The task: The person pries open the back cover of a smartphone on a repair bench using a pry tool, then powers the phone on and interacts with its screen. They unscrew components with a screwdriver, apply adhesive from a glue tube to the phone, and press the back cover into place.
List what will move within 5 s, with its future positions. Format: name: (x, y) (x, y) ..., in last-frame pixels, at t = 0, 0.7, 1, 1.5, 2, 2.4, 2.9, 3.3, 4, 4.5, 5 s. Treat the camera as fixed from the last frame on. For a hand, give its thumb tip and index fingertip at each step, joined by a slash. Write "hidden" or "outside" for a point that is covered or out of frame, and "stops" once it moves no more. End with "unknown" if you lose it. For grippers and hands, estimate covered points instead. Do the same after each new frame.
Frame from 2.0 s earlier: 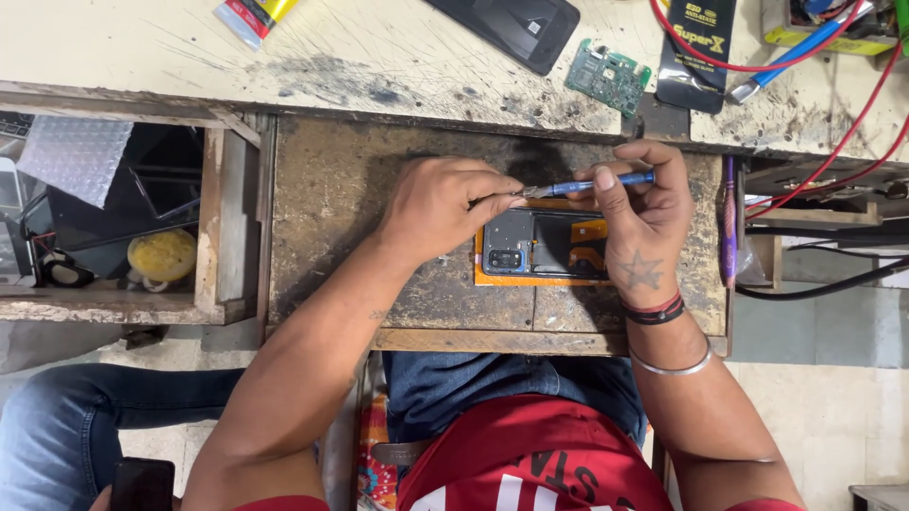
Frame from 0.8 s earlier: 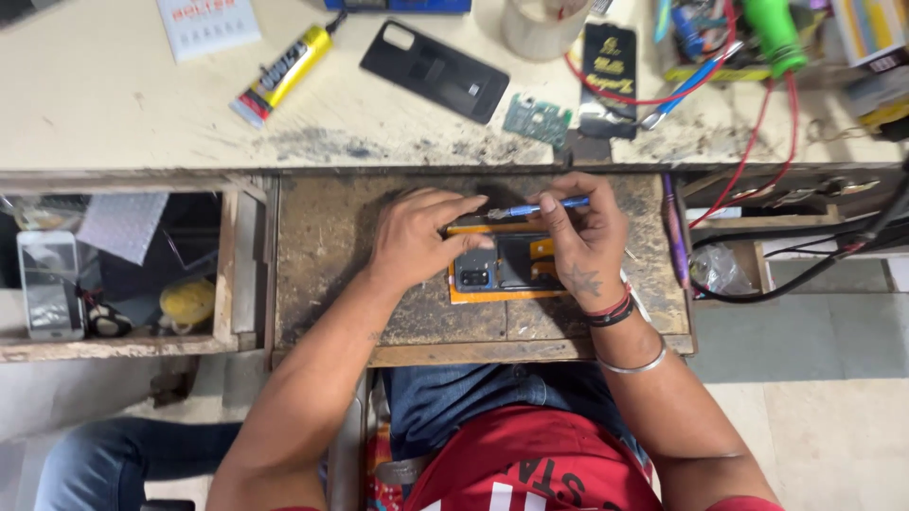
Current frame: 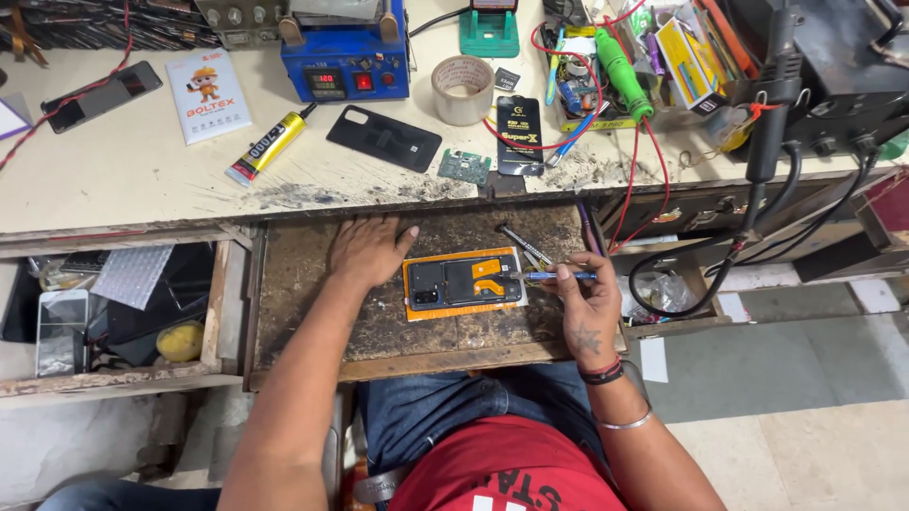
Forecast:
blue precision screwdriver: (554, 275) (555, 284) (555, 285) (555, 290) (574, 292) (558, 284) (546, 278) (534, 269) (525, 268) (523, 276) (522, 276)
left hand: (414, 225)/(392, 211) (394, 316)/(385, 268) (420, 273)/(417, 232) (399, 286)/(403, 250) (383, 282)/(385, 277) (386, 284)/(384, 278) (393, 281)/(388, 276) (394, 284)/(389, 278) (385, 274)/(380, 268) stops
right hand: (561, 270)/(570, 258) (560, 277)/(570, 265) (559, 279)/(569, 267) (562, 283)/(575, 271) (581, 286)/(616, 273) (559, 282)/(585, 264) (542, 277)/(566, 256) (521, 278)/(530, 247) (522, 276)/(523, 251) (529, 280)/(523, 258) (521, 277)/(518, 252)

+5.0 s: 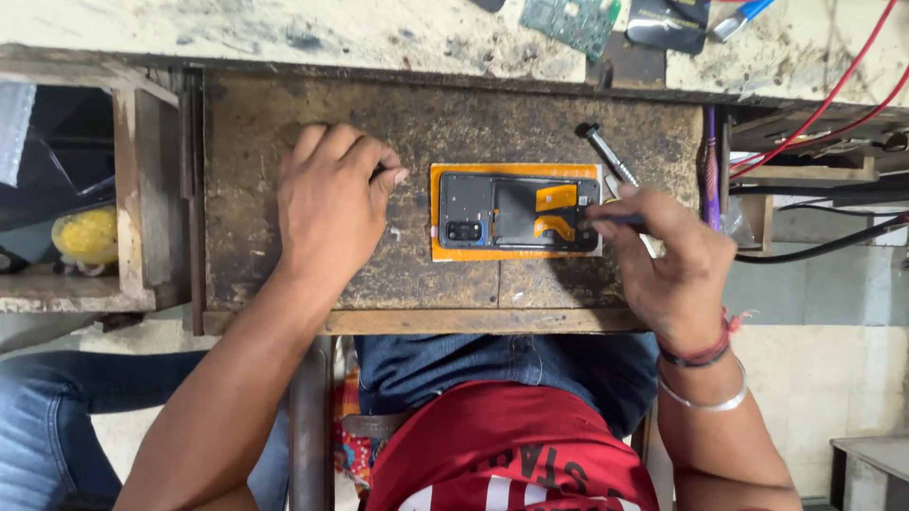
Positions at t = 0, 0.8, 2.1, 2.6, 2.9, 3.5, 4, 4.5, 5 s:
blue precision screwdriver: (614, 220) (648, 222) (579, 272) (649, 254) (691, 229) (663, 203) (663, 209) (579, 258) (553, 267)
left hand: (402, 175)/(389, 166) (396, 168)/(409, 157) (488, 257)/(510, 227) (525, 279)/(510, 194) (519, 269)/(495, 180) (513, 261)/(493, 185) (515, 260)/(495, 186) (517, 261)/(516, 250) (507, 261)/(508, 259)
right hand: (606, 216)/(623, 185) (622, 218)/(695, 196) (565, 273)/(623, 261) (639, 254)/(707, 240) (679, 227)/(749, 207) (650, 202)/(708, 167) (652, 210)/(707, 178) (582, 268)/(627, 245) (562, 274)/(597, 260)

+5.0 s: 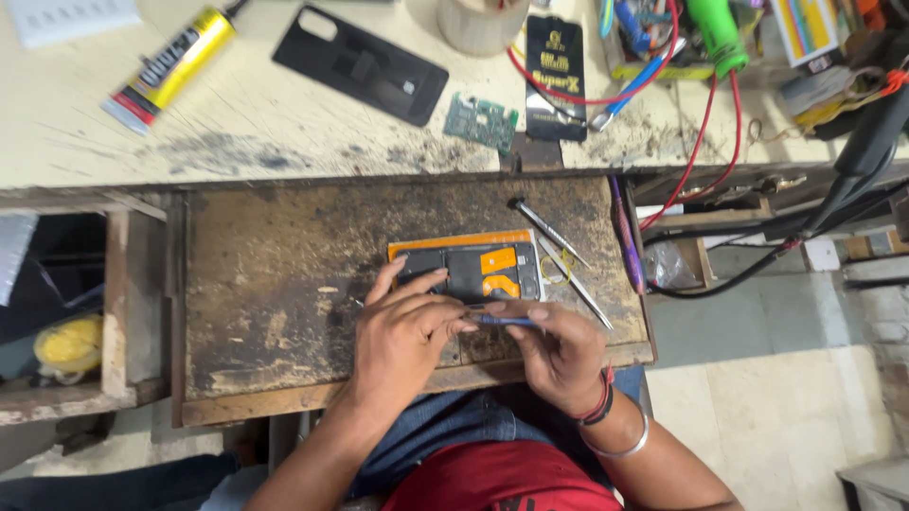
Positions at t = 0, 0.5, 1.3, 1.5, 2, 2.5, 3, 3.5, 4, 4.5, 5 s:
blue precision screwdriver: (501, 321) (502, 307) (601, 244) (591, 249) (582, 252) (579, 246) (570, 242) (563, 244) (556, 245) (547, 249) (560, 248)
left hand: (464, 322)/(465, 320) (477, 321)/(470, 310) (477, 322)/(457, 260) stops
right hand: (512, 327)/(535, 309) (510, 312)/(526, 292) (582, 249)/(625, 211) (573, 249)/(615, 212) (569, 254)/(599, 215) (564, 252)/(582, 218) (558, 252)/(574, 213) (554, 250)/(565, 211) (543, 254)/(553, 209) (542, 259)/(560, 216) (544, 264)/(579, 210)

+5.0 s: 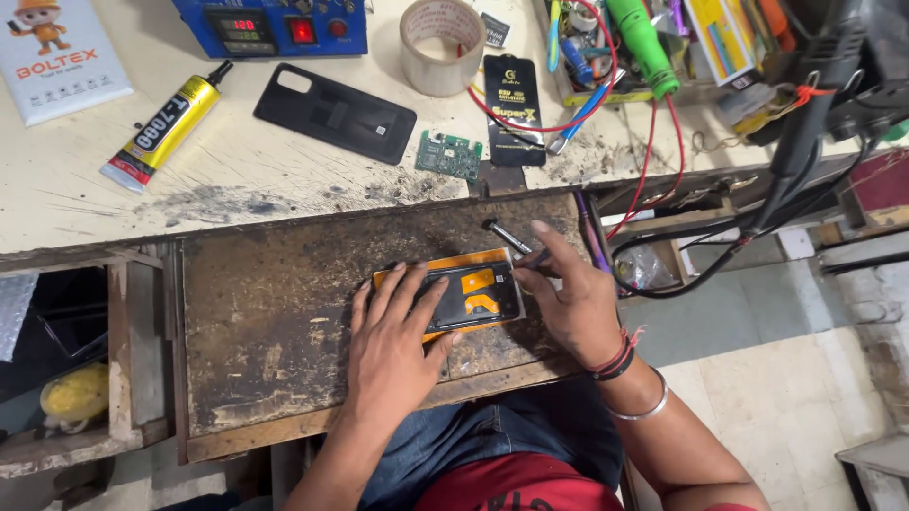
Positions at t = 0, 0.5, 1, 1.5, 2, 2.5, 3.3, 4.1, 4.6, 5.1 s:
blue smartphone with back cover off: (452, 298) (457, 302) (451, 286) (408, 226) (406, 246) (416, 250) (421, 247) (414, 243) stops
blue precision screwdriver: (533, 260) (540, 233) (535, 243) stops
left hand: (458, 335)/(440, 279) (459, 339)/(441, 282) (452, 309)/(423, 242) (332, 201)/(446, 175) (343, 216)/(447, 207) (352, 214)/(451, 206) (360, 209)/(446, 197) (351, 208)/(437, 189) stops
right hand: (519, 275)/(544, 224) (527, 264)/(537, 237) (502, 291)/(490, 270) (441, 258)/(420, 253) (481, 266)/(452, 269) (479, 311)/(464, 272) (475, 278)/(469, 232) (437, 302)/(422, 271) (437, 304)/(422, 271) (446, 302)/(435, 270)

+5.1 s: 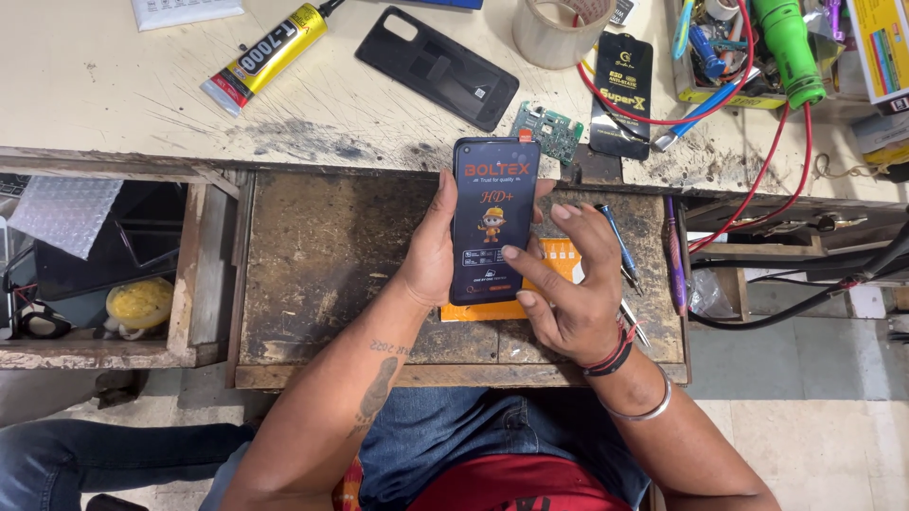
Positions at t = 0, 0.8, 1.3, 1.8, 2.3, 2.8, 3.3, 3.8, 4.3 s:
blue smartphone with back cover off: (493, 221) (485, 217) (487, 217) (476, 209) (479, 210) (480, 210) (477, 211) (539, 215) (497, 242)
left hand: (436, 170)/(526, 164) (425, 168)/(521, 160) (428, 172)/(516, 158) (415, 161)/(504, 143) (414, 163)/(516, 153) (418, 161)/(529, 164) (446, 172)/(520, 162) (520, 250)/(537, 184) (513, 253)/(543, 231)
right hand: (518, 288)/(511, 252) (526, 280)/(520, 250) (492, 318)/(480, 274) (507, 313)/(495, 293) (525, 278)/(513, 251) (536, 270)/(527, 244) (559, 253)/(556, 236) (555, 266)/(567, 230) (666, 180)/(656, 151)

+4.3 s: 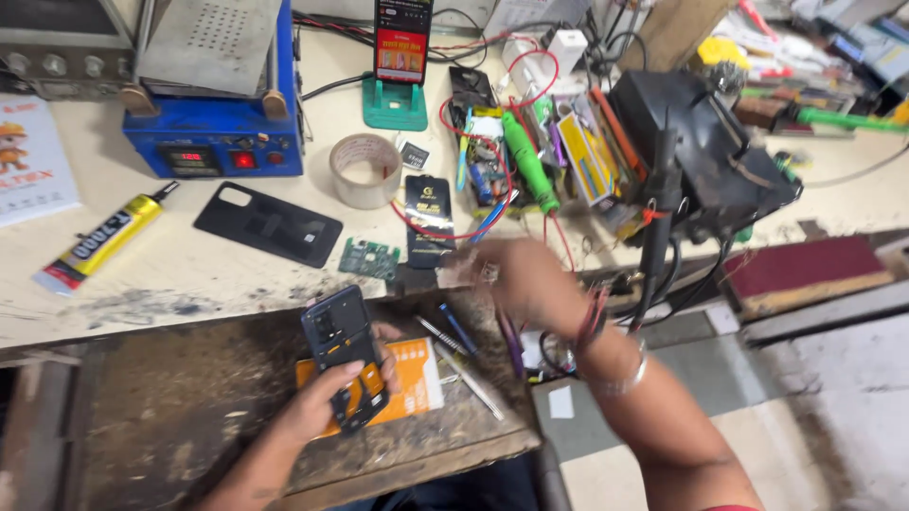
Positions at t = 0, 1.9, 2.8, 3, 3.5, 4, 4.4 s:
blue smartphone with back cover off: (347, 358) (356, 368) (363, 366) (364, 364) (362, 366) (365, 372) (345, 366)
green soldering iron with red cord: (528, 160) (528, 160) (528, 160) (528, 160) (528, 160) (528, 160) (516, 127)
left hand: (358, 367)/(390, 338) (359, 375)/(409, 361) (364, 367)/(416, 355) (365, 366)/(417, 355) (365, 372)/(413, 360) (368, 374)/(416, 349) (345, 370)/(391, 320)
right hand: (466, 283)/(457, 262) (622, 27)/(624, 15) (592, 20)/(591, 23) (592, 20)/(588, 20) (597, 27)/(593, 24) (560, 32)/(567, 22) (519, 131)/(533, 138)

